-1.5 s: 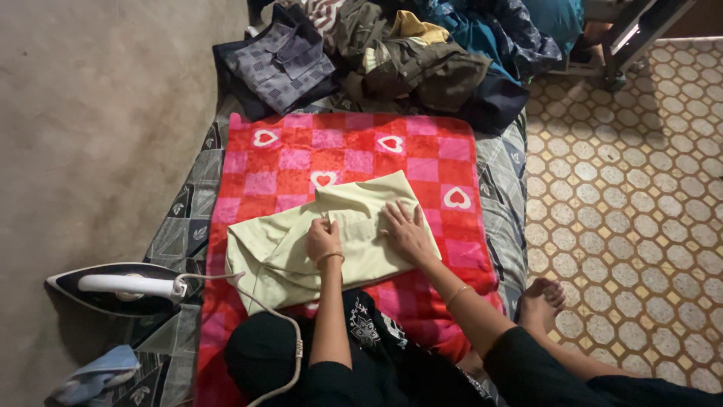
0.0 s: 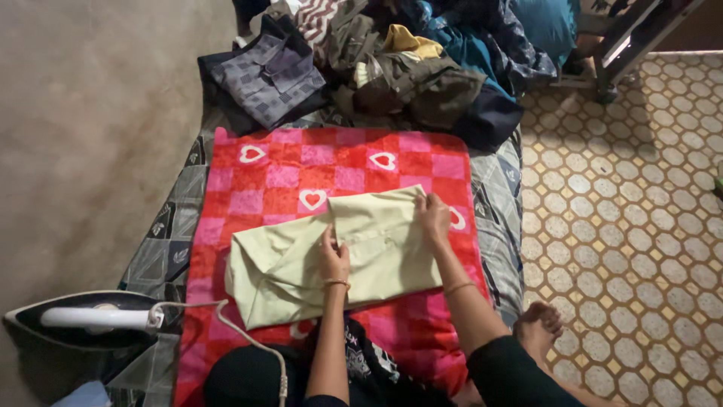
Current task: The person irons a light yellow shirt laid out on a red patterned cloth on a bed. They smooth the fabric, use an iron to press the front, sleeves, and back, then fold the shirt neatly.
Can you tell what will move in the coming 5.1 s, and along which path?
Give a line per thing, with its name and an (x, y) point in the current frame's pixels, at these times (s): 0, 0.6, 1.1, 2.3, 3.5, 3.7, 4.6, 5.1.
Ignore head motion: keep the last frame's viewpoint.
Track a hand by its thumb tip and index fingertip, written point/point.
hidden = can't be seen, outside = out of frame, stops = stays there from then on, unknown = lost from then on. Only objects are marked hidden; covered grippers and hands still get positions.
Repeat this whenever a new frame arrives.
light yellow shirt: (337, 256) (342, 253) (344, 256) (339, 249) (321, 246) stops
left hand: (345, 243)/(330, 226) (343, 235)/(339, 235) (347, 241)/(342, 241) (354, 226)/(341, 213) (283, 237)/(277, 235) (285, 239)/(270, 235) (275, 235)/(257, 242) (285, 232)/(267, 230)
right hand: (416, 196)/(422, 203) (367, 248)/(364, 238) (366, 246)/(363, 239) (424, 220)/(433, 223) (295, 280)/(304, 256) (337, 243)/(337, 229) (393, 231)/(392, 227) (400, 237)/(396, 234)

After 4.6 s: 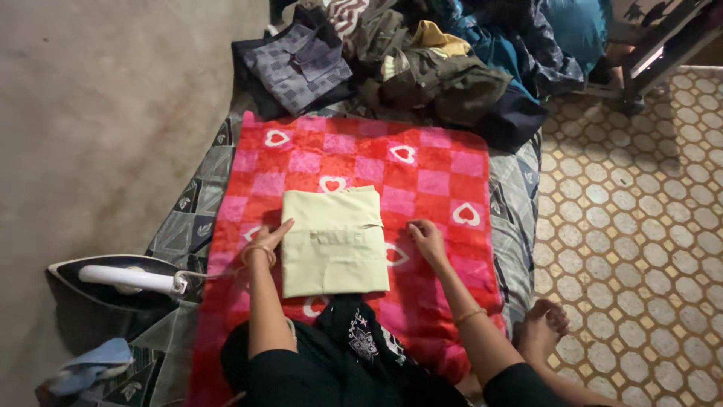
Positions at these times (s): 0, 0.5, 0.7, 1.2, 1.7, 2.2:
light yellow shirt: (334, 241) (335, 236) (336, 214) (393, 236) (399, 243) (395, 245)
left hand: (294, 221)/(275, 227) (304, 218)/(286, 216) (332, 181)/(318, 169) (447, 249)/(447, 247) (359, 215)/(350, 211) (366, 221)/(354, 213)
right hand: (408, 224)/(407, 221) (414, 230)/(411, 227) (419, 232)/(415, 230) (470, 222)/(441, 223) (449, 230)/(440, 241) (438, 241)/(434, 231)

